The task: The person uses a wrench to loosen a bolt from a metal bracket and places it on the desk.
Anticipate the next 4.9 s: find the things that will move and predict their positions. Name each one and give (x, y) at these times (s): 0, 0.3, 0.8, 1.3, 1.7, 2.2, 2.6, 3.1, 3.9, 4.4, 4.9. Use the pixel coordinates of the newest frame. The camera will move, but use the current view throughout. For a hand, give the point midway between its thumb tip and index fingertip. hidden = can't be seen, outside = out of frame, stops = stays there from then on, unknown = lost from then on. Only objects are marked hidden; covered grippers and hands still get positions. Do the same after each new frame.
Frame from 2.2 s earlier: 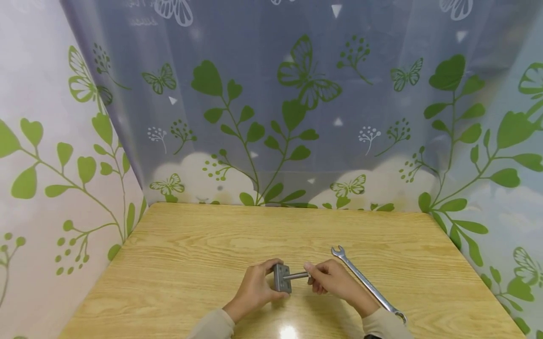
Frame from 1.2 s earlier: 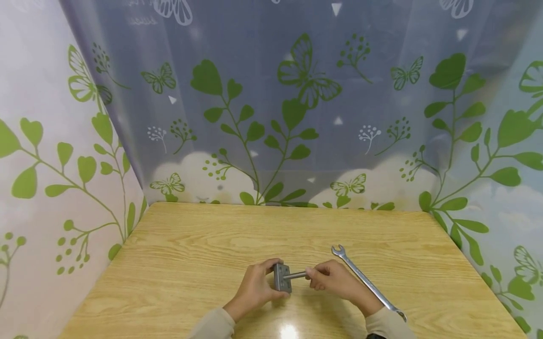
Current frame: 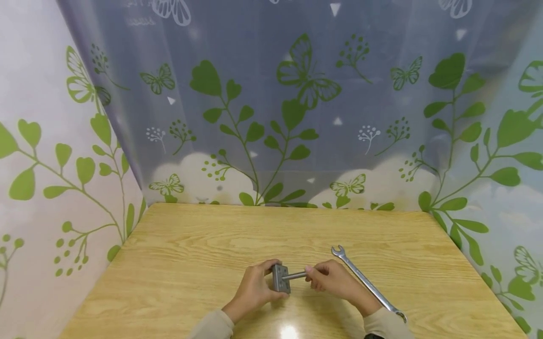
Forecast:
gray square metal bracket: (281, 279) (281, 279) (282, 278) (281, 278) (281, 278) (281, 278) (281, 278) (282, 279) (272, 276) stops
silver hex bolt: (296, 275) (296, 276) (298, 274) (297, 274) (297, 275) (297, 274) (297, 275) (297, 276) (309, 274) (312, 273) (316, 271)
left hand: (284, 274) (284, 273) (285, 273) (284, 273) (284, 273) (285, 274) (284, 273) (285, 273) (275, 271) (273, 270) (269, 271)
right hand: (305, 270) (304, 271) (305, 267) (306, 269) (303, 269) (303, 268) (307, 269) (304, 270) (316, 270) (319, 267) (322, 270)

